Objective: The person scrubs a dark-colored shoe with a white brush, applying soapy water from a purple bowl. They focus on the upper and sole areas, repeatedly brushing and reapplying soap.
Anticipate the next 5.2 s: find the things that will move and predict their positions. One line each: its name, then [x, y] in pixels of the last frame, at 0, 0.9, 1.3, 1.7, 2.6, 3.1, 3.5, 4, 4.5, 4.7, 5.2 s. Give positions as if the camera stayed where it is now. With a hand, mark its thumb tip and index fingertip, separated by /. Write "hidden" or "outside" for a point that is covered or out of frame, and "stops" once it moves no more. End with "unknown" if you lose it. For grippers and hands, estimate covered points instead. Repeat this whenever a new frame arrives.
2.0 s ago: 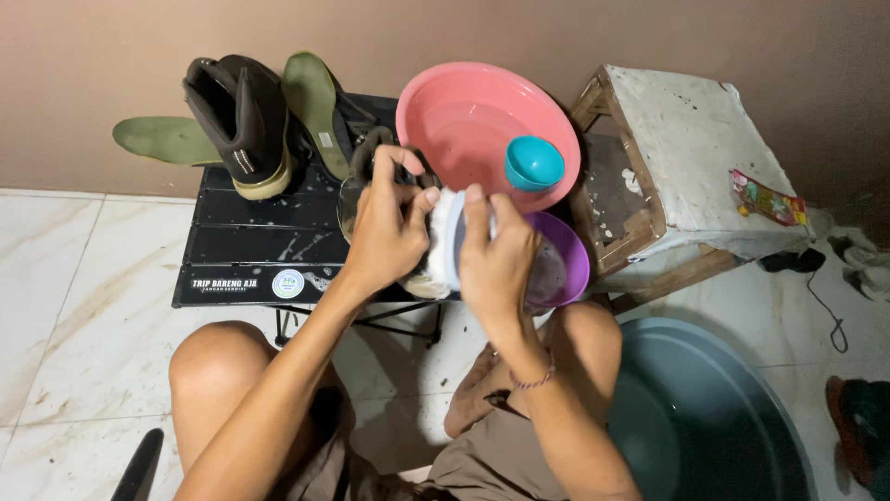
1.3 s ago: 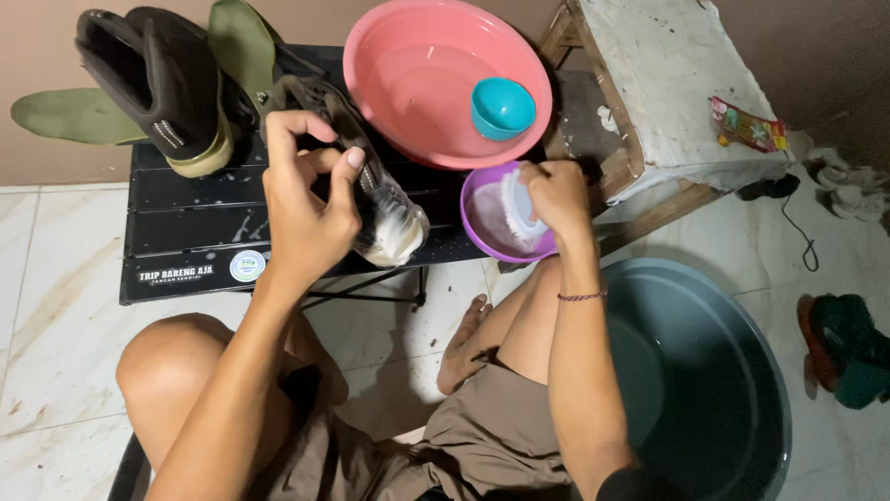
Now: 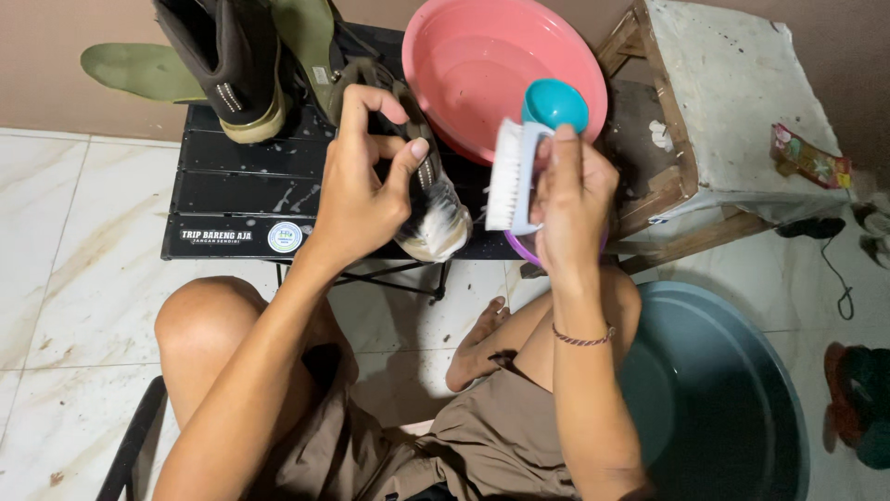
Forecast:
dark brown high-top shoe: [403, 167] [396, 174] [384, 174] [396, 175] [396, 178] [397, 173] [396, 180] [382, 175] [374, 176] [377, 177] [407, 184]
white scrub brush: [517, 177] [458, 164] [446, 223] [454, 223] [451, 178] [441, 189] [441, 173] [423, 180] [419, 186] [432, 183] [460, 183]
left hand: [416, 144]/[396, 127] [423, 151]/[403, 142] [408, 137]/[373, 131] [428, 211]/[393, 140] [428, 218]/[390, 142] [435, 219]/[387, 134] [426, 222]/[386, 140] [399, 217]/[365, 135] [401, 216]/[351, 134] [399, 188]/[356, 131] [444, 247]/[402, 161]
right hand: [565, 133]/[538, 165] [493, 124]/[487, 163] [475, 181]/[474, 216] [486, 181]/[475, 212] [442, 162]/[463, 196] [461, 173]/[487, 209] [469, 155]/[495, 188] [452, 159]/[486, 188] [446, 163]/[475, 196] [450, 164]/[475, 191] [481, 157]/[488, 186]

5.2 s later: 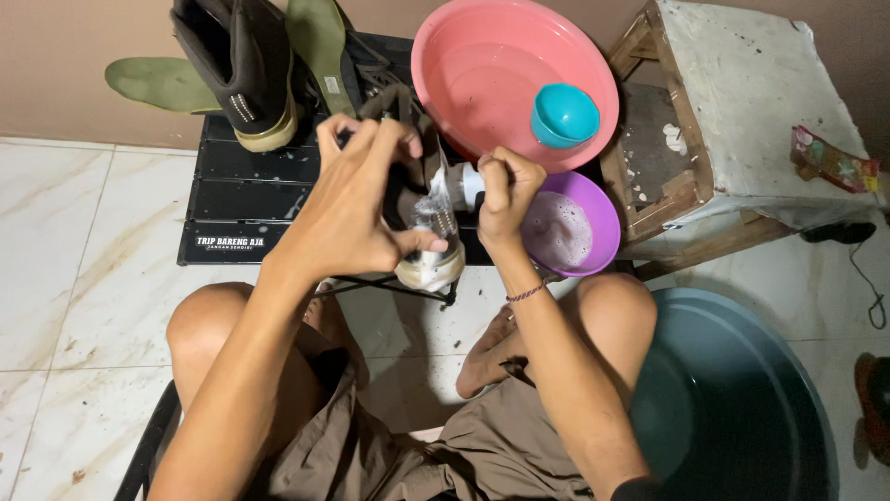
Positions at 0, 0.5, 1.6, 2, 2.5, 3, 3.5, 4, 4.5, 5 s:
dark brown high-top shoe: [414, 188] [417, 164] [410, 163] [410, 181] [405, 181] [409, 181] [409, 179] [412, 181] [410, 177] [409, 185]
white scrub brush: [469, 186] [488, 175] [476, 184] [481, 193] [488, 183] [456, 224] [456, 225] [472, 225] [466, 222] [443, 223]
left hand: [451, 250]/[410, 165] [475, 200]/[397, 138] [462, 224]/[425, 139] [425, 223]/[435, 159] [422, 231]/[427, 161] [416, 204]/[433, 164] [406, 171]/[431, 150] [409, 172]/[425, 165] [408, 173]/[424, 161] [405, 174]/[415, 172]
right hand: [489, 160]/[497, 189] [520, 157]/[502, 173] [498, 154]/[500, 188] [502, 157]/[502, 188] [480, 156]/[485, 158] [435, 214]/[447, 223] [436, 221]/[461, 235] [453, 218]/[472, 235] [453, 214]/[465, 230] [422, 209]/[426, 214]

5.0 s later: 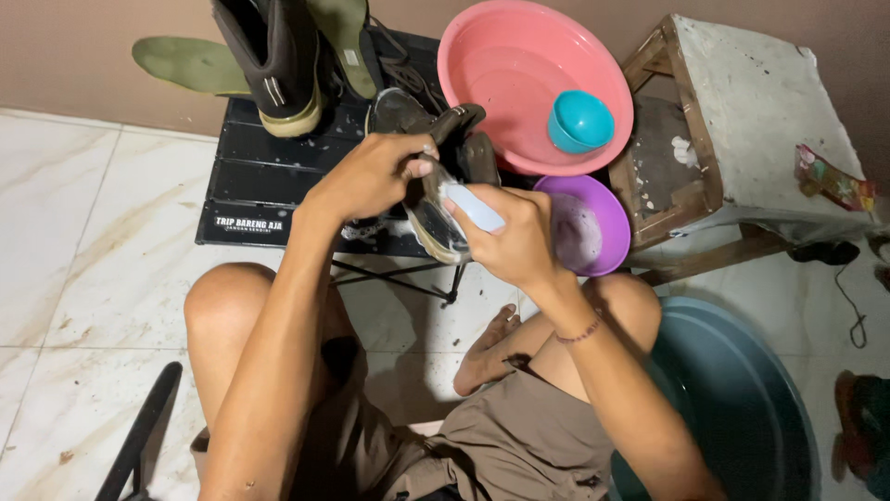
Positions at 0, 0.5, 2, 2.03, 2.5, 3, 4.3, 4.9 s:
white scrub brush: [470, 209] [455, 207] [449, 232] [452, 229] [443, 245] [434, 234] [450, 228] [463, 213]
right hand: [450, 194]/[454, 199] [437, 196]/[439, 199] [439, 234]/[441, 233] [443, 228]/[446, 227] [430, 250]/[431, 248] [425, 239]/[422, 239] [438, 234]/[434, 236] [450, 218]/[451, 222]

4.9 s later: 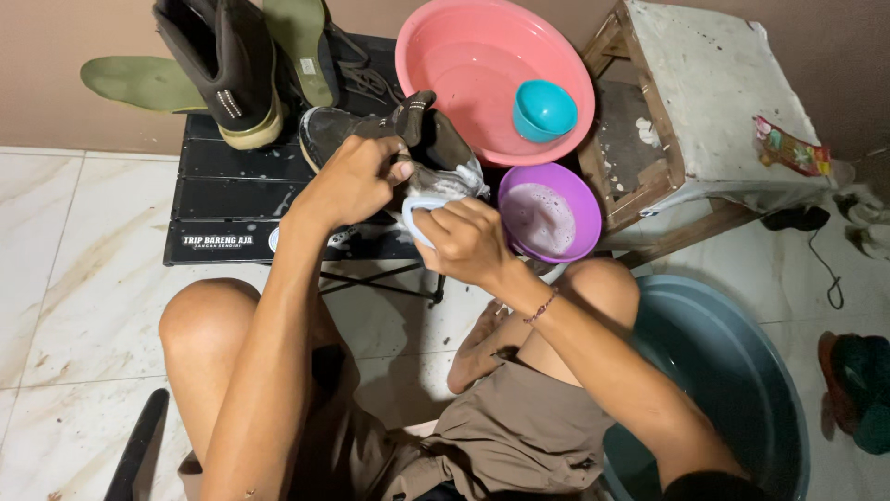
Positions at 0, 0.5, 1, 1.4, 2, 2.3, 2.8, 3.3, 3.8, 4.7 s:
white scrub brush: [431, 214] [425, 217] [427, 231] [422, 222] [420, 230] [415, 224] [417, 225] [424, 192] [439, 203] [451, 176]
right hand: [419, 220]/[420, 224] [412, 229]/[412, 230] [412, 237]/[413, 242] [411, 237]/[413, 238] [401, 244]/[403, 250] [401, 242]/[400, 248] [402, 235]/[405, 234] [404, 208]/[407, 209] [428, 200]/[438, 208] [438, 162]/[447, 177]

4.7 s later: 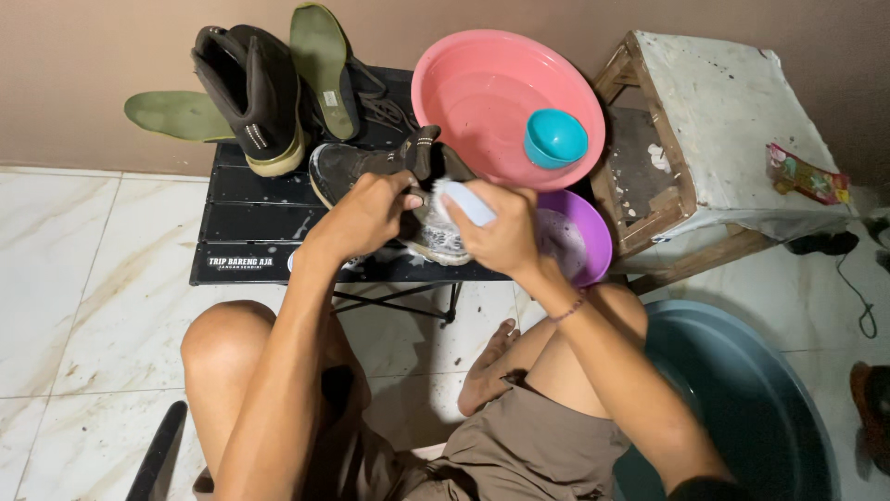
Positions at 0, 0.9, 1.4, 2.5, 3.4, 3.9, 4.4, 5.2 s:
dark brown high-top shoe: [399, 192] [398, 197] [395, 197] [387, 197] [392, 198] [395, 206] stops
white scrub brush: [463, 205] [475, 197] [483, 204] [437, 198] [466, 192] [443, 189] [436, 197] [446, 198]
right hand: [451, 191]/[459, 206] [471, 169]/[474, 187] [482, 176]/[481, 189] [444, 163]/[445, 177] [466, 166]/[468, 179] [449, 163]/[448, 179] [445, 165]/[447, 180] [447, 175]/[446, 197]

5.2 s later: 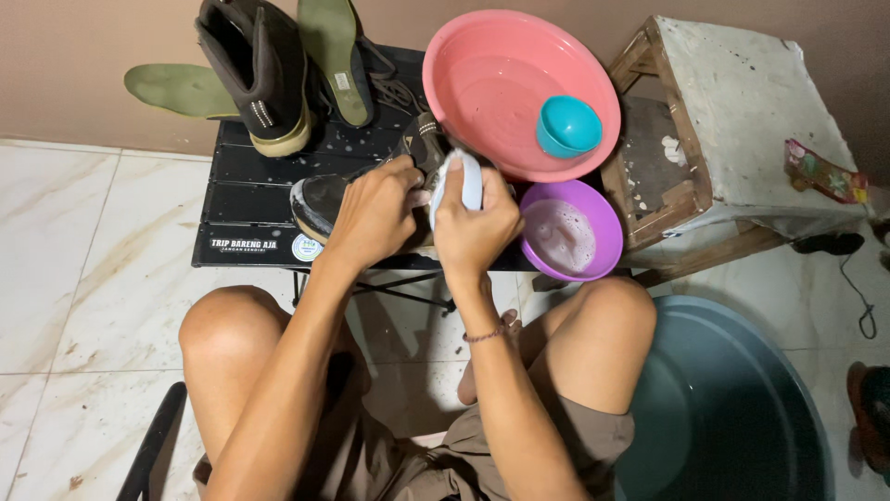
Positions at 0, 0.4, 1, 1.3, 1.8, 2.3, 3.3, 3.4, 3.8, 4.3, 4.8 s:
white scrub brush: [456, 188] [460, 171] [445, 216] [462, 169] [457, 178] [439, 210] [454, 185] [441, 202] [447, 170] [473, 131] [454, 162]
right hand: [458, 165]/[456, 188] [469, 146]/[466, 167] [450, 187]/[449, 204] [470, 142]/[469, 158] [462, 153]/[460, 170] [437, 178]/[439, 197] [445, 161]/[452, 181] [432, 169]/[444, 188] [462, 137]/[463, 159] [488, 104]/[485, 131] [472, 131]/[468, 157]

